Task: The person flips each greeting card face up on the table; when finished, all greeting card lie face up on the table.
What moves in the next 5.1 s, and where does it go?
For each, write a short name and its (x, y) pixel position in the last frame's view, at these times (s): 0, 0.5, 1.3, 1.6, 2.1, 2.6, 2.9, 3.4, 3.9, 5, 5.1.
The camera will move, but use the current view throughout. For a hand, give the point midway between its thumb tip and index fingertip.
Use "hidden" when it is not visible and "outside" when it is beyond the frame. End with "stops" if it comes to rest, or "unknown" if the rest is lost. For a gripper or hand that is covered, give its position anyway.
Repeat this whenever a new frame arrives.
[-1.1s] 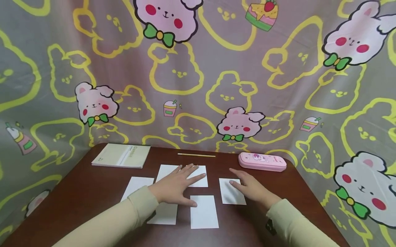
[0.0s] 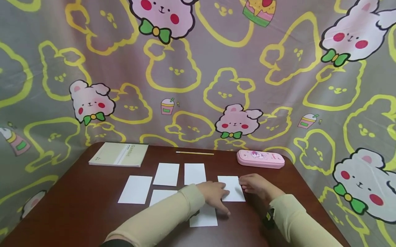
plum blossom greeting card: (231, 189) (231, 189) (231, 188) (231, 187) (231, 187) (232, 186) (230, 186) (229, 174) (230, 170) (229, 172) (231, 177)
left hand: (229, 205) (229, 204) (229, 204) (228, 204) (227, 203) (229, 197) (228, 195) (226, 184) (223, 171) (218, 176) (219, 177)
right hand: (239, 181) (236, 179) (241, 174) (237, 175) (241, 174) (237, 178) (237, 176) (237, 167) (242, 164) (238, 158) (237, 160)

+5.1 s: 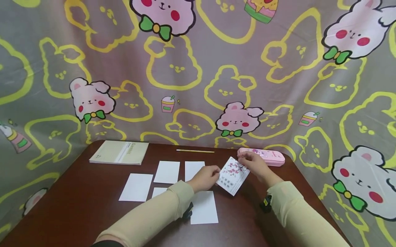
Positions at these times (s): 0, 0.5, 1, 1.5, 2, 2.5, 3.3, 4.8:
left hand: (220, 175) (216, 169) (219, 172) (224, 177) (222, 177) (200, 162) (200, 178) (190, 160)
right hand: (238, 158) (239, 167) (243, 175) (244, 182) (243, 181) (226, 164) (206, 163) (206, 164)

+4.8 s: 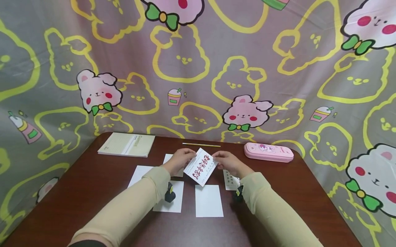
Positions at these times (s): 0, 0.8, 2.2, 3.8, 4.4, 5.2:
red calligraphy greeting card: (200, 167) (200, 154) (202, 165) (198, 166) stops
left hand: (196, 154) (189, 150) (195, 162) (176, 169) stops
right hand: (212, 159) (211, 162) (212, 164) (189, 159) (183, 162) (183, 159)

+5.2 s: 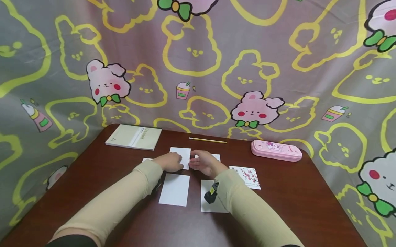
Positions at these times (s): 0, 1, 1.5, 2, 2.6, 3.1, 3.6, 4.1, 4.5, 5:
red calligraphy greeting card: (181, 158) (183, 145) (182, 145) (180, 155) (182, 159) (184, 146) (180, 151) (181, 152) (179, 155) (180, 156)
left hand: (181, 165) (178, 150) (176, 142) (177, 140) (178, 146) (171, 143) (169, 145) (168, 147) (170, 153) (172, 160)
right hand: (190, 154) (192, 146) (196, 148) (193, 155) (190, 155) (195, 154) (193, 157) (193, 154) (188, 156) (183, 165)

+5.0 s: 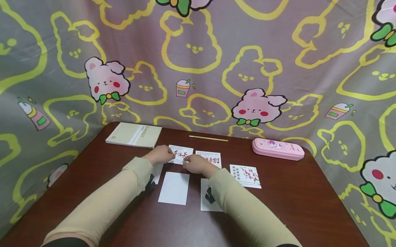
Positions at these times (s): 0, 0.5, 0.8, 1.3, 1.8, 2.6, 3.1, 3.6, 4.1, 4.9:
red calligraphy greeting card: (155, 172) (155, 172) (155, 172) (155, 172) (155, 172) (143, 171) (144, 167) (143, 156) (147, 158) (140, 168)
left hand: (172, 158) (169, 162) (169, 163) (157, 150) (152, 171) (148, 180) (148, 177) (143, 155) (135, 151) (127, 161)
right hand: (182, 163) (184, 170) (183, 170) (174, 161) (161, 166) (154, 165) (159, 157) (160, 153) (163, 159) (156, 167)

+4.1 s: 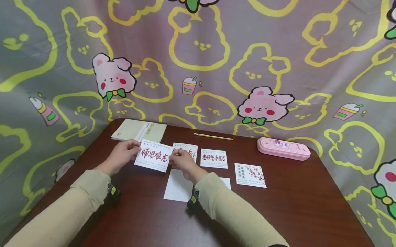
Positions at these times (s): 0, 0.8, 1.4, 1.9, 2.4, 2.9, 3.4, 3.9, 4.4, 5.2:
red calligraphy greeting card: (153, 156) (146, 166) stops
sunflower greeting card: (178, 186) (178, 186) (178, 186) (178, 186) (178, 186) (182, 185) (182, 185) (181, 181) (182, 169) (187, 183)
left hand: (141, 148) (132, 158) (131, 161) (139, 157) (176, 175) (178, 193) (179, 191) (180, 191) (176, 173) (172, 168)
right hand: (169, 157) (161, 164) (158, 164) (166, 163) (189, 168) (195, 177) (195, 177) (194, 173) (196, 162) (193, 169)

